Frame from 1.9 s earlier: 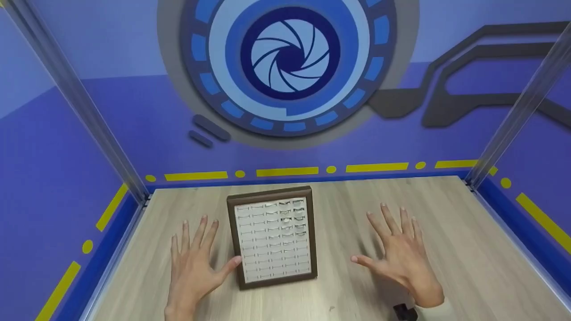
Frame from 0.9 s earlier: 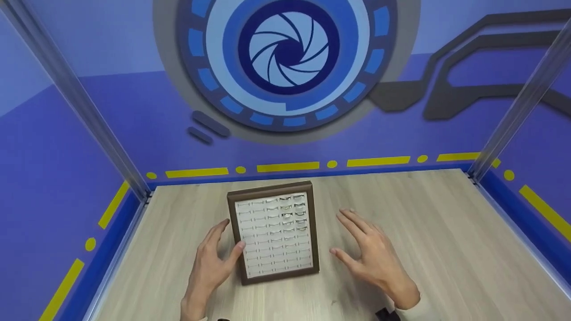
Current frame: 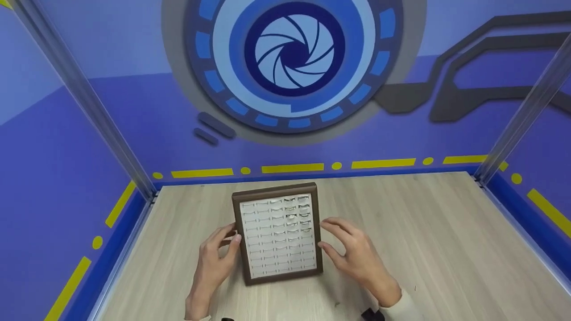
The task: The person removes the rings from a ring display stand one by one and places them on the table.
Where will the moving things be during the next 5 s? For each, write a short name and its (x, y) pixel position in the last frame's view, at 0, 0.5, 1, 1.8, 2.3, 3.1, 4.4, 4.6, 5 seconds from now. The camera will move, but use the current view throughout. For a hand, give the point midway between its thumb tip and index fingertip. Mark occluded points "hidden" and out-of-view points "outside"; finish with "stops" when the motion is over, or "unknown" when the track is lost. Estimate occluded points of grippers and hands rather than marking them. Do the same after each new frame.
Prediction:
thin gold ring: (307, 230) (307, 230) (305, 230) (306, 231) (306, 232) (314, 232) (341, 230) (344, 233) (347, 238)
right hand: (323, 235) (311, 235) (307, 235) (312, 237) (312, 237) (321, 237) (344, 236) (349, 238) (353, 242)

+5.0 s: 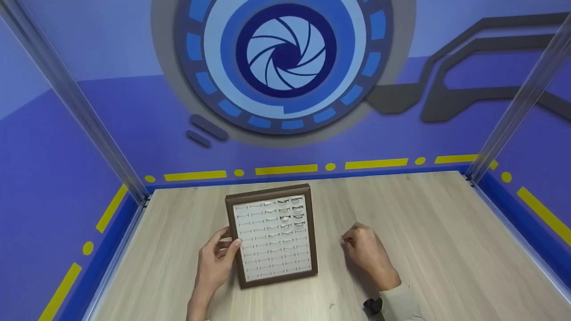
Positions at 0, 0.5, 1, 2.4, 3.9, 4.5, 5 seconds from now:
right hand: (347, 242) (350, 247) (350, 248) (336, 228) (302, 230) stops

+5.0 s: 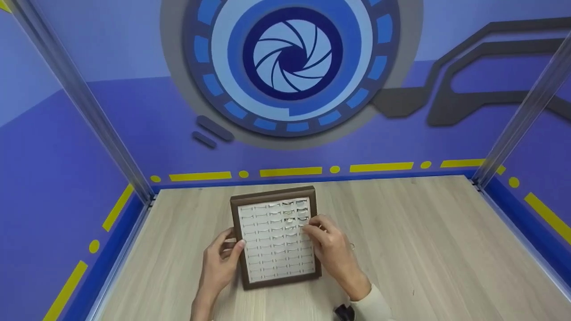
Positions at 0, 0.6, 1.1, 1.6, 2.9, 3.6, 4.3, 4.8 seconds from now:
silver ring: (302, 226) (302, 229) (310, 227) (328, 224) (356, 239) (362, 247) stops
right hand: (309, 234) (309, 234) (316, 233) (332, 233) (361, 244) (366, 250) stops

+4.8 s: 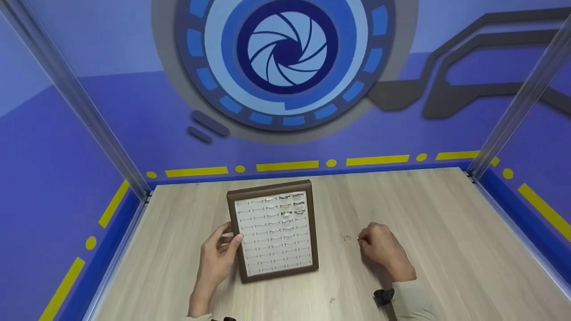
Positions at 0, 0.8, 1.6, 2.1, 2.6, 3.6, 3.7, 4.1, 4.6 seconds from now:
right hand: (362, 244) (357, 225) (323, 218) (311, 219) (305, 219) (303, 219) (304, 219) stops

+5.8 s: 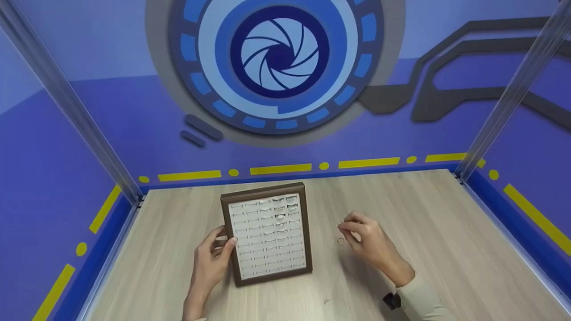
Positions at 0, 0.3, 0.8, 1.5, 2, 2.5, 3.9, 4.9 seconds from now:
dark metal ring: (339, 226) (353, 230) (361, 236) (364, 240) (364, 241) (364, 240) hidden hidden
right hand: (343, 232) (356, 236) (364, 241) (367, 245) (366, 244) (366, 244) (342, 224) (309, 214)

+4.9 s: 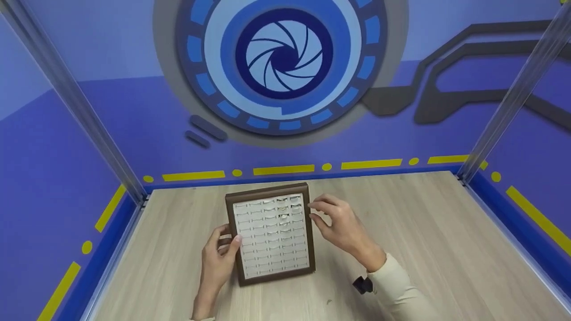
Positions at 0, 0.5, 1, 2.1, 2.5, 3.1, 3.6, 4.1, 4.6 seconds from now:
dark band ring: (296, 206) (296, 206) (295, 205) (296, 204) (297, 204) (293, 209) (299, 215) (311, 222) (324, 225)
right hand: (312, 214) (300, 212) (298, 210) (299, 209) (301, 209) (296, 214) (304, 221) (316, 227) (328, 232)

